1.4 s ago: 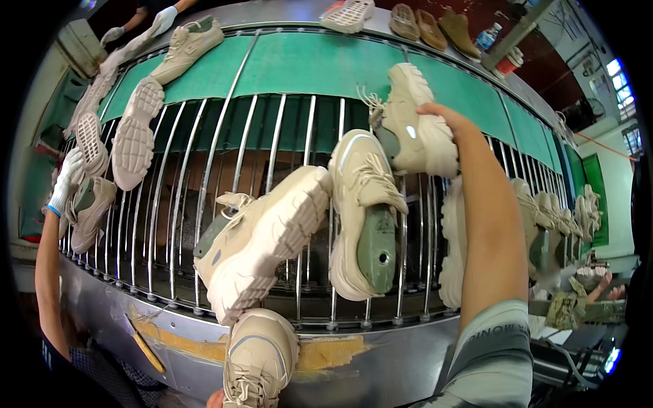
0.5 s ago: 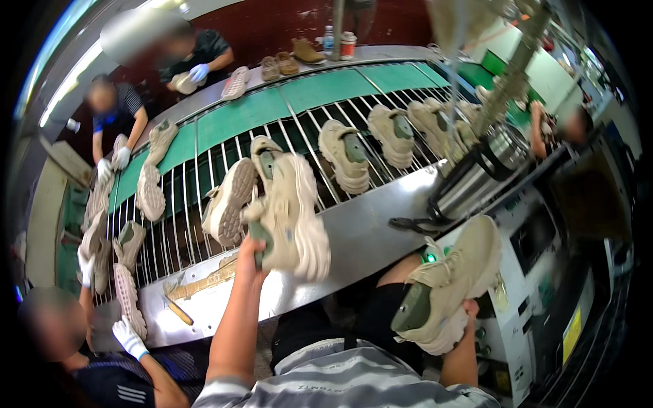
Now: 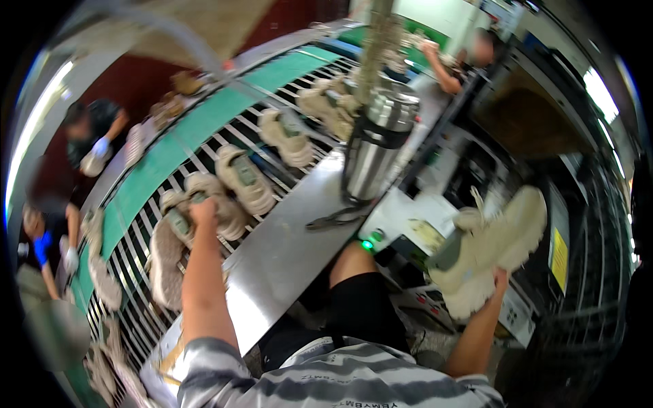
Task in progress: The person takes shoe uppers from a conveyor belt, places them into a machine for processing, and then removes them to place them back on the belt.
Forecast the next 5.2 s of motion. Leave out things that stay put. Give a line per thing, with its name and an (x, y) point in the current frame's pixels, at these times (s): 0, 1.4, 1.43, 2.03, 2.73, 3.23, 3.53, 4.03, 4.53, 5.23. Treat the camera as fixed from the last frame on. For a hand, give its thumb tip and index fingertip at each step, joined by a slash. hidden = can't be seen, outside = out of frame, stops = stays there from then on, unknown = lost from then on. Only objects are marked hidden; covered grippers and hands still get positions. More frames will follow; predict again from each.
beige sneaker on green last: (216, 204) (239, 187) stops
beige sneaker on green last: (488, 253) (484, 178) (484, 178) hidden hidden hidden hidden hidden hidden hidden
beige sneaker on green last: hidden (548, 244) (546, 249) (557, 257) (320, 302) (155, 372) (144, 358) (159, 267) (175, 250) (182, 245)
beige sneaker on green last: (166, 261) (166, 261) (166, 261) (166, 261) (166, 261) (176, 262) (180, 255) (352, 265) (562, 309) (540, 246)
left hand: (211, 199)/(202, 200) (359, 245)/(368, 243) (355, 250)/(365, 248) (297, 299)/(309, 292) (277, 349)/(280, 307) (182, 403)/(178, 389) (164, 387)/(162, 377) (166, 266)/(157, 268) (186, 262)/(172, 265) (260, 294)/(260, 292)
right hand: (490, 270)/(501, 251) (536, 255)/(553, 248) (538, 253)/(555, 248) (546, 258)/(563, 267) (362, 311)/(355, 277) (181, 252)/(205, 230) (174, 245)/(189, 232) (405, 267)/(381, 248) (568, 318)/(586, 303) (540, 241)/(553, 233)

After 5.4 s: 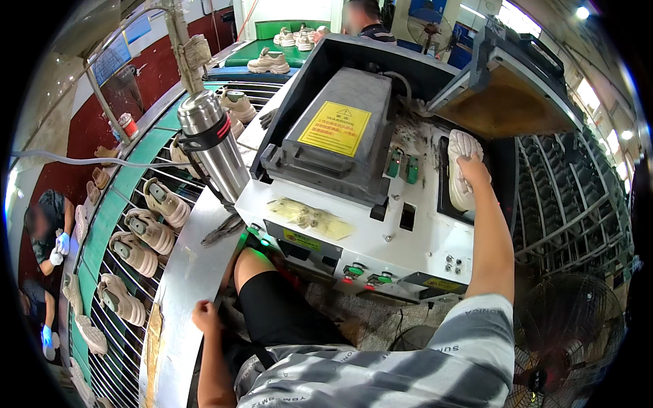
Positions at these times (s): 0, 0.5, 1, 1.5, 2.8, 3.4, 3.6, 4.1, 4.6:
beige sneaker on green last: (91, 335) (91, 335) (91, 335) (91, 335) (99, 335) (182, 370) (199, 340) (193, 301) (191, 305)
left hand: (209, 305)/(209, 304) (380, 295)/(379, 295) (241, 304)/(242, 304) (191, 353)/(195, 353) (114, 341)/(108, 346) outside/(191, 397) (184, 390)/(197, 370) (160, 290)/(167, 297) (181, 293)/(152, 289)
right hand: (457, 161)/(474, 154) (485, 298)/(479, 297) (340, 291)/(339, 290) (314, 236)/(322, 234) (274, 277)/(274, 275) (168, 329)/(157, 305) (186, 294)/(186, 281) (222, 322)/(228, 317) (329, 119)/(358, 98)

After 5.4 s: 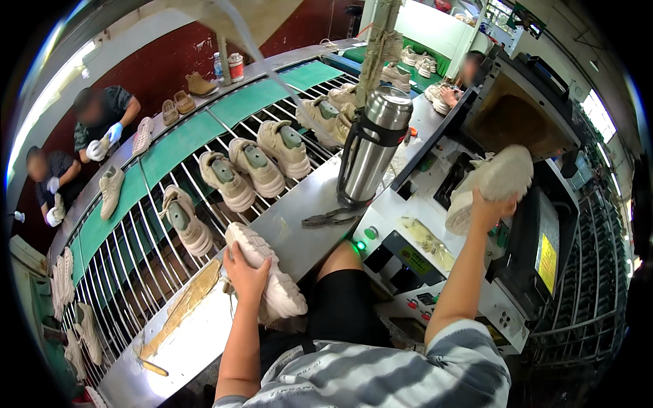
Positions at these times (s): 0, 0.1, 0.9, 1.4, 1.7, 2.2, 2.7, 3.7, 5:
beige sneaker on green last: (490, 189) (488, 204) (148, 269) (159, 244) (173, 236) stops
beige sneaker on green last: hidden hidden hidden hidden (536, 252) (536, 252) (536, 252) (534, 245) (354, 266)
beige sneaker on green last: (265, 271) (260, 274) (254, 276) (260, 281) (300, 296) (475, 233) (477, 185) (466, 178) hidden
left hand: (267, 261)/(236, 244) (284, 274)/(257, 252) (147, 284)/(139, 273) (180, 261)/(160, 257) (221, 294)/(220, 291) (259, 271)/(260, 269) (260, 277)/(262, 275) (364, 242)/(364, 240) (281, 315)/(300, 281)
right hand: (480, 187)/(518, 189) (484, 207)/(518, 215) (274, 271)/(284, 238) (271, 281)/(275, 247) (323, 287)/(299, 284) (490, 232)/(485, 216) (479, 170)/(495, 165) (526, 256)/(542, 249) (356, 320)/(351, 293)

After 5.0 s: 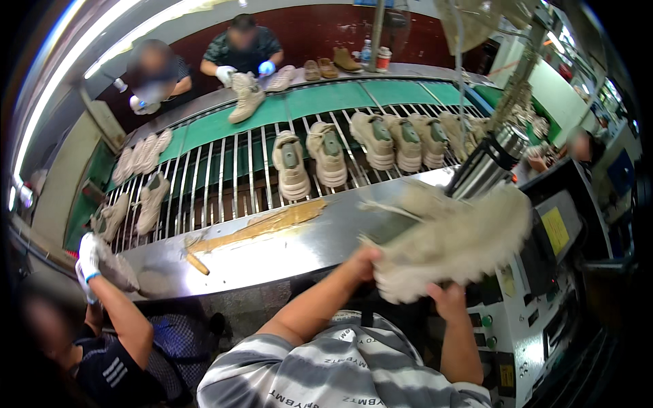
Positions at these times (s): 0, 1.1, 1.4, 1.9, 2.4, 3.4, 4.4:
beige sneaker on green last: (449, 243) (255, 177) (263, 172) stops
beige sneaker on green last: hidden (195, 171) (215, 186) (221, 194) (220, 193) (381, 230) (575, 335)
left hand: (375, 257)/(398, 240) (256, 199)/(240, 191) (222, 208)/(209, 201) (200, 194)/(195, 207) (209, 204)/(210, 197) (342, 252)/(377, 244) (443, 317)/(437, 317)
right hand: (429, 291)/(434, 269) (432, 316)/(429, 322) (440, 290)/(436, 293) (427, 285)/(429, 289) (427, 285)/(430, 291) (410, 274)/(408, 245) (584, 333)/(590, 336)

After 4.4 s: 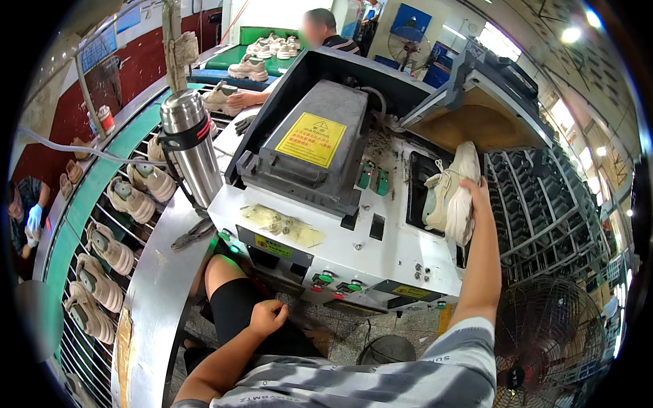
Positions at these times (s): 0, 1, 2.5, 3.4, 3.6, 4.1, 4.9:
beige sneaker on green last: hidden (311, 168) (336, 132) (133, 375) (142, 381) (123, 354) (105, 344)
beige sneaker on green last: (454, 194) (432, 186) stops
left hand: (287, 307)/(283, 310) (307, 315)/(308, 313) (164, 366)/(167, 365) (145, 402)/(135, 398) (155, 404)/(144, 407) (134, 364)/(120, 369) (85, 337)/(73, 324)
right hand: (463, 183)/(476, 175) (454, 268)/(454, 268) (315, 147)/(357, 140) (158, 354)/(149, 348) (181, 328)/(175, 322) (174, 373)/(150, 349) (118, 376)/(105, 342)

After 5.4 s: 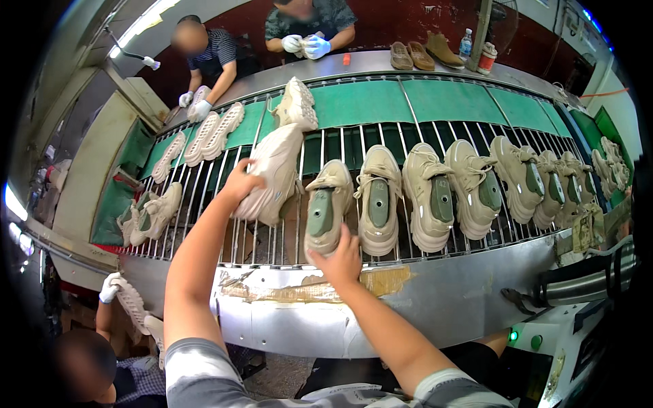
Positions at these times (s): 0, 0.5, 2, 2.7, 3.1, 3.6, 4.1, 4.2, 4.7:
beige sneaker on green last: (328, 208) (347, 209) stops
beige sneaker on green last: hidden hidden hidden hidden hidden hidden outside (522, 406) (285, 324)
beige sneaker on green last: (270, 174) (321, 368) (599, 348) hidden hidden hidden hidden hidden hidden
left hand: (261, 187)/(258, 164) (292, 362)/(335, 337) (400, 322)/(403, 324) (523, 334)/(520, 330) (470, 326)/(472, 327) (448, 339)/(453, 339) outside/(490, 399) outside/(470, 389) (285, 346)/(261, 327)
right hand: (315, 251)/(346, 224) (372, 331)/(362, 292) unknown

